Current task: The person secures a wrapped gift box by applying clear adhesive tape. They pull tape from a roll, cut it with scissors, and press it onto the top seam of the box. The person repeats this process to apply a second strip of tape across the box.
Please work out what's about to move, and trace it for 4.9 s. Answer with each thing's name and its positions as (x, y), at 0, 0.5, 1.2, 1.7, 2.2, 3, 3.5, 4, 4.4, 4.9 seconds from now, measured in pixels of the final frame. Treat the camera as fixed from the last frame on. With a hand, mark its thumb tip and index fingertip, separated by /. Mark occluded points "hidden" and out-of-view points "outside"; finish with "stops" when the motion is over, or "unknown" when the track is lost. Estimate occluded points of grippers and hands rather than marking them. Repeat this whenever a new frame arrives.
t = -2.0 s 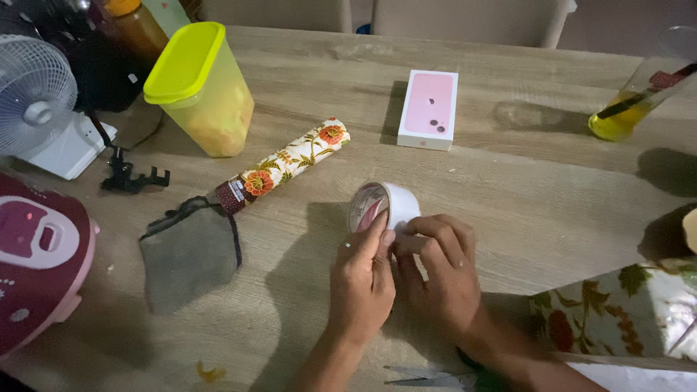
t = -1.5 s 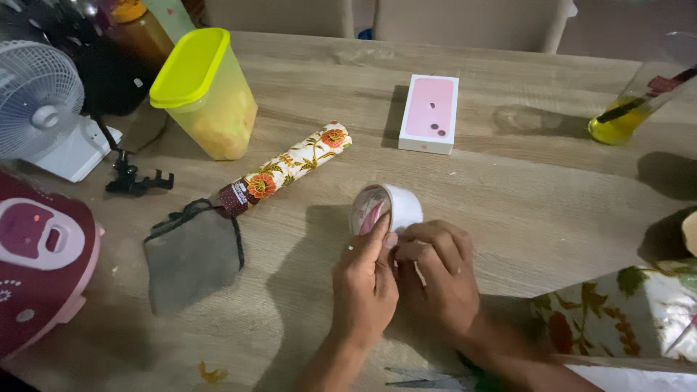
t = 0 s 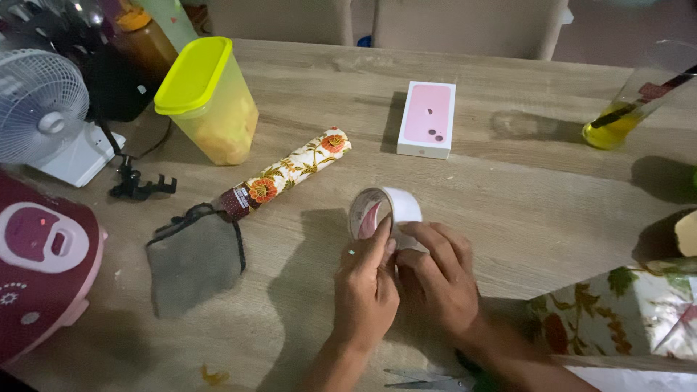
left hand: (381, 262)/(386, 221) (379, 262)/(386, 218) (384, 258)/(388, 218) (382, 264)/(387, 218) (393, 250)/(393, 222) (394, 247)/(392, 223) (395, 246)/(395, 224) (380, 256)/(389, 225) stops

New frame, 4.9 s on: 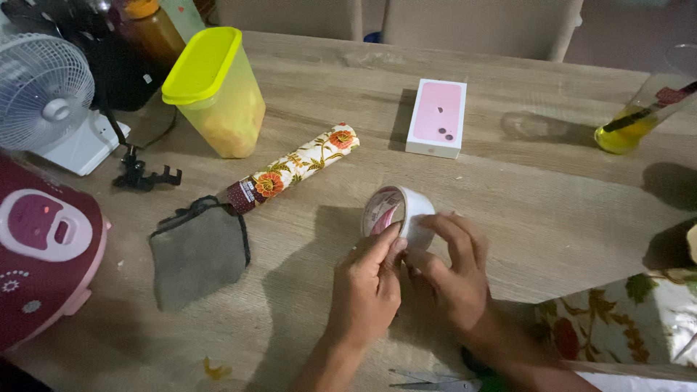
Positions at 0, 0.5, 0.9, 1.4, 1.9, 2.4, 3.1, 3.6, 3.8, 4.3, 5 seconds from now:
roll of clear adhesive tape: (399, 216) (395, 215) (384, 218) (384, 222) (387, 228) (392, 230) (384, 228) stops
left hand: (394, 251)/(400, 223) (395, 246)/(398, 222) (402, 247)/(400, 228) (403, 255)/(405, 233) (402, 262)/(409, 241) (407, 255)/(410, 235) (405, 255)/(405, 234) (410, 258)/(410, 239) (403, 251)/(406, 235) (391, 239)/(392, 227) (393, 239)/(393, 225)
right hand: (408, 268)/(411, 252) (412, 260)/(417, 246) (416, 245)/(424, 221) (420, 244)/(423, 229) (419, 250)/(429, 242) (418, 248)/(431, 240) (418, 244)/(426, 233) (416, 253)/(428, 243) (416, 252)/(430, 242) (416, 246)/(420, 230) (393, 266)/(416, 231)

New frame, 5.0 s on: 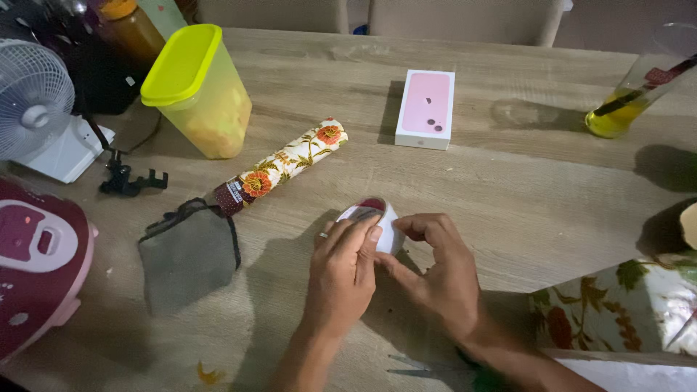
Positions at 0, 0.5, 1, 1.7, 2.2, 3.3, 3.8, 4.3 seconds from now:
left hand: (377, 232)/(377, 218) (377, 230)/(376, 215) (376, 229)/(376, 213) (380, 232)/(380, 213) (372, 232)/(372, 217) (375, 231)/(375, 213) (382, 248)/(378, 213) (376, 250)/(375, 214)
right hand: (379, 259)/(401, 223) (386, 255)/(404, 240) (385, 255)/(401, 243) (388, 256)/(403, 250) (387, 254)/(413, 229) (404, 233)/(406, 227) (407, 230)/(399, 235) (402, 233)/(396, 243)

